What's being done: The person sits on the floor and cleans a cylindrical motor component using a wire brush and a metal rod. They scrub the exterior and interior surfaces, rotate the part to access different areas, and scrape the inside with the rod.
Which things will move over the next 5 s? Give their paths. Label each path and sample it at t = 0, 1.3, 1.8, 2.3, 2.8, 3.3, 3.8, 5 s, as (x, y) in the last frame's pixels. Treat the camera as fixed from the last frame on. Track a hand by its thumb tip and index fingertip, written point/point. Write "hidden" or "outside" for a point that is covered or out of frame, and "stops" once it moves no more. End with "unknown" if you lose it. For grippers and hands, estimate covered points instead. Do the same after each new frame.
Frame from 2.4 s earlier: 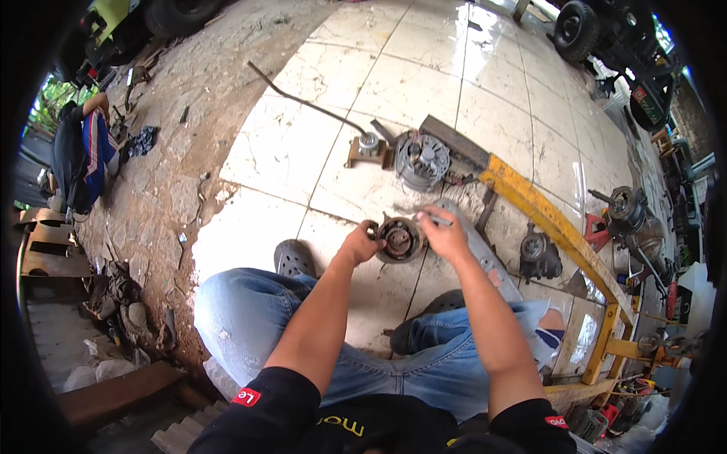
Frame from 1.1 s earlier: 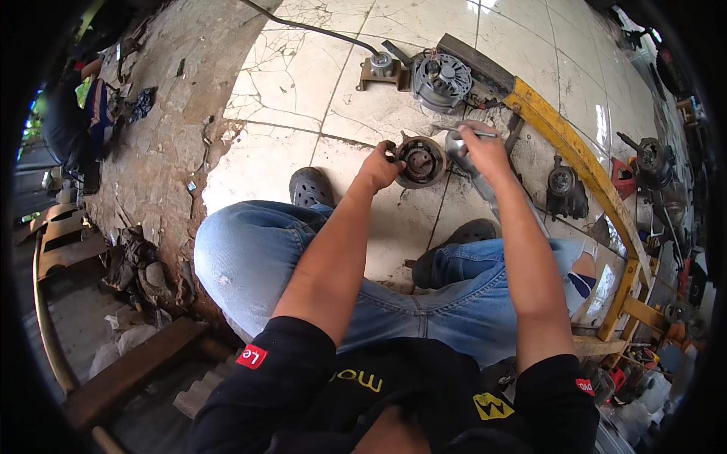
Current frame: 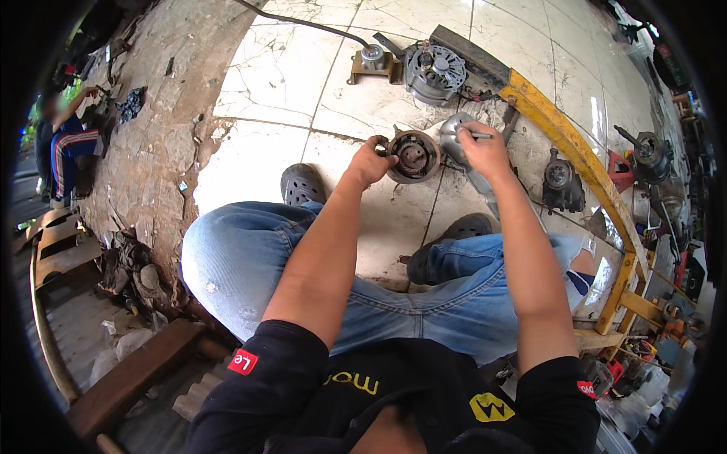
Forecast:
slim gray wire brush: (466, 134) (462, 168) (464, 169) (432, 213) (448, 185) (450, 178) (446, 172) (463, 158)
left hand: (393, 159)/(380, 141) (397, 157)/(382, 138) (398, 157)/(381, 137) (395, 158)/(379, 137) (395, 158)/(379, 139) (395, 159)/(379, 142) (387, 155)/(376, 159) (396, 173)/(391, 181)
right hand: (457, 130)/(453, 131) (459, 169)/(456, 157) (454, 174)/(450, 162) (430, 213)/(423, 204) (440, 186)/(437, 179) (443, 182)/(440, 175) (441, 172)/(437, 172) (457, 156)/(454, 157)

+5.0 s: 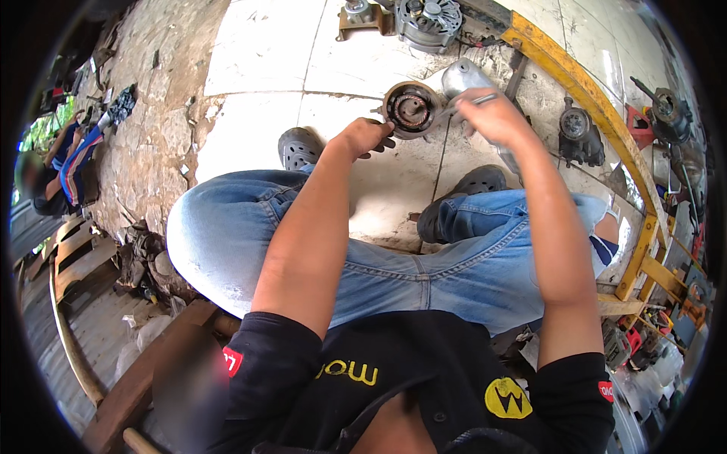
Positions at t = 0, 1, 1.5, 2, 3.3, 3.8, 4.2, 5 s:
slim gray wire brush: (466, 104) (463, 110) (453, 114) (482, 95) (442, 113) (447, 105) (447, 105) (444, 126)
left hand: (395, 126)/(391, 136) (405, 148)/(401, 148) (405, 146)/(401, 148) (406, 146)/(401, 149) (408, 147)/(381, 130) (407, 147)/(380, 127) stops
right hand: (459, 103)/(455, 105) (454, 109)/(452, 111) (444, 116)/(437, 118) (471, 94)/(468, 95) (441, 111)/(440, 106) (442, 105)/(440, 100) (445, 107)/(440, 103) (439, 130)/(436, 120)

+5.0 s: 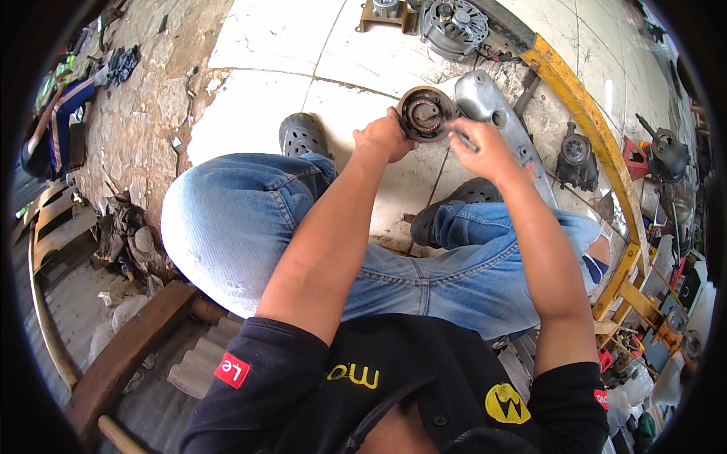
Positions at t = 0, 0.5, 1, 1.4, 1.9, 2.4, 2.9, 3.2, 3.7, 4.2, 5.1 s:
slim gray wire brush: (457, 134) (453, 142) (453, 144) (455, 135) (461, 133) (474, 108) (474, 104) (476, 108) (499, 103) (464, 113) (476, 88)
left hand: (415, 147)/(389, 118) (415, 147)/(389, 120) (416, 146)/(390, 117) (415, 147)/(390, 117) (421, 146)/(398, 116) (415, 140)/(394, 116) (399, 131)/(393, 117) (403, 137)/(395, 127) (407, 133)/(400, 117) (401, 129)/(396, 111) (399, 136)/(390, 113)
right hand: (451, 137)/(448, 127) (448, 143)/(445, 134) (449, 139)/(446, 131) (448, 133)/(445, 131) (455, 133)/(453, 125) (467, 111)/(466, 108) (468, 104)/(467, 109) (474, 107)/(471, 108) (488, 103)/(487, 103) (465, 108)/(467, 116) (471, 86)/(466, 88)

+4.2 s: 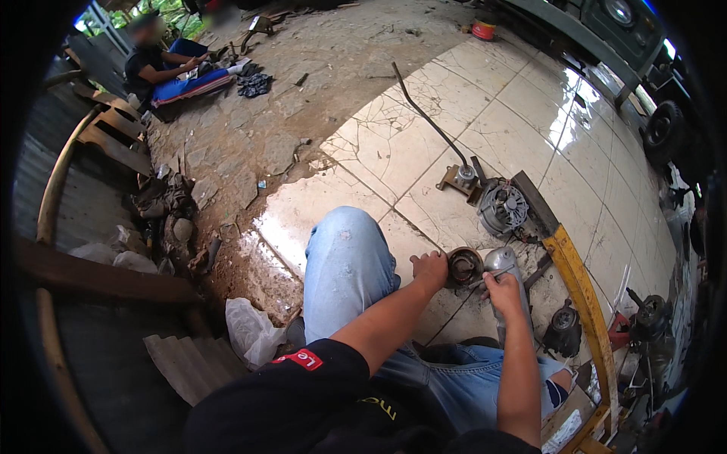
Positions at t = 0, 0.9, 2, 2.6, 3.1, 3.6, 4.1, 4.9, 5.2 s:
slim gray wire brush: (488, 276) (503, 260) (490, 249) (503, 247) (477, 249) (500, 245) (494, 249) (495, 253) (470, 257)
right hand: (491, 272)/(490, 278) (501, 257)/(496, 258) (481, 247)/(479, 248) (496, 245)/(493, 245) (478, 247)/(477, 247) (491, 242)/(491, 241) (492, 247)/(491, 248) (491, 249)/(493, 247) (469, 258)/(468, 255)

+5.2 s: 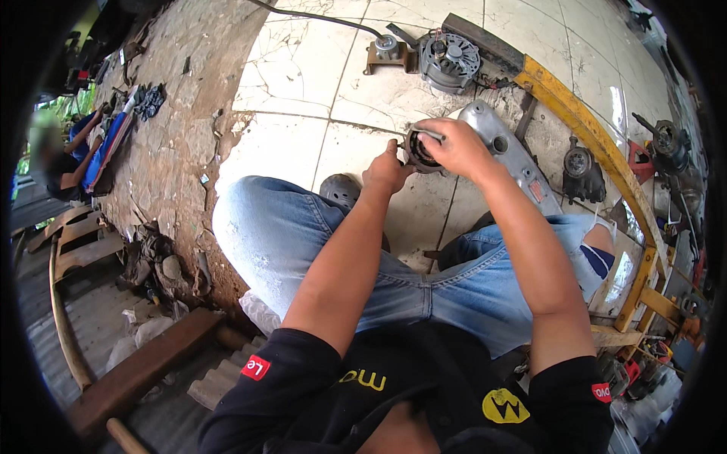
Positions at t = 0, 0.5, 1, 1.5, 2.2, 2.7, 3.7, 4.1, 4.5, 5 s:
slim gray wire brush: (428, 133) (435, 153) (451, 147) (454, 159) (459, 153) (481, 124) (491, 125) (490, 132) (465, 147) (469, 146)
left hand: (412, 171)/(391, 143) (415, 171)/(392, 143) (413, 171)/(389, 142) (411, 168)/(390, 141) (408, 168)/(385, 139) (406, 168)/(382, 140) (406, 167)/(383, 139) (407, 167)/(384, 137) (405, 165)/(394, 158) (399, 149)/(390, 142)
right hand: (426, 134)/(425, 131) (430, 155)/(426, 147) (442, 156)/(439, 150) (458, 157)/(454, 152) (456, 152)/(454, 150) (474, 128)/(480, 131) (479, 134)/(486, 128) (477, 139)/(481, 138) (463, 155)/(471, 149) (466, 150)/(466, 150)

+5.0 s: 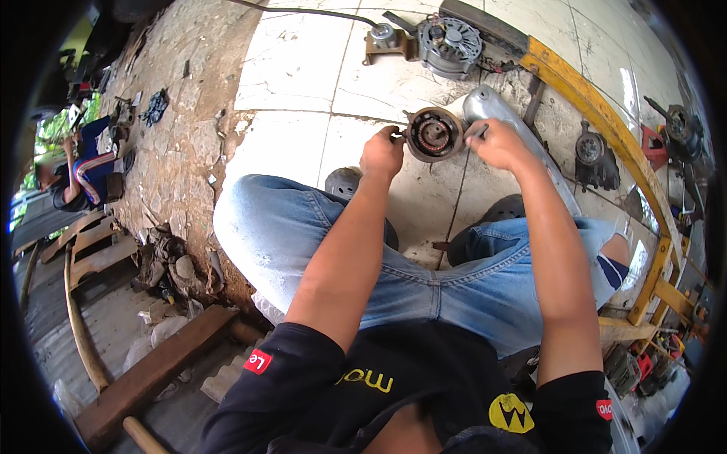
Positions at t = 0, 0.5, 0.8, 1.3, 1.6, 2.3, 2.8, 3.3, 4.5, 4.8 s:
slim gray wire brush: (475, 134) (479, 137) (483, 135) (495, 115) (496, 113) (496, 130) (464, 148) (494, 123) (472, 116) (483, 114)
left hand: (403, 139)/(394, 132) (419, 146)/(396, 138) (411, 135)/(390, 126) (417, 139)/(404, 127) (418, 137)/(401, 127) (410, 130)/(397, 117) (410, 133)/(398, 127) (409, 134)/(399, 124) (403, 129)/(399, 117) (412, 128)/(407, 117)
right hand: (472, 139)/(473, 139) (473, 137)/(475, 135) (478, 135)/(477, 133) (487, 122)/(486, 117) (482, 124)/(483, 121) (481, 131)/(484, 133) (465, 138)/(465, 149) (489, 118)/(491, 122) (471, 113)/(468, 107) (481, 114)/(479, 108)

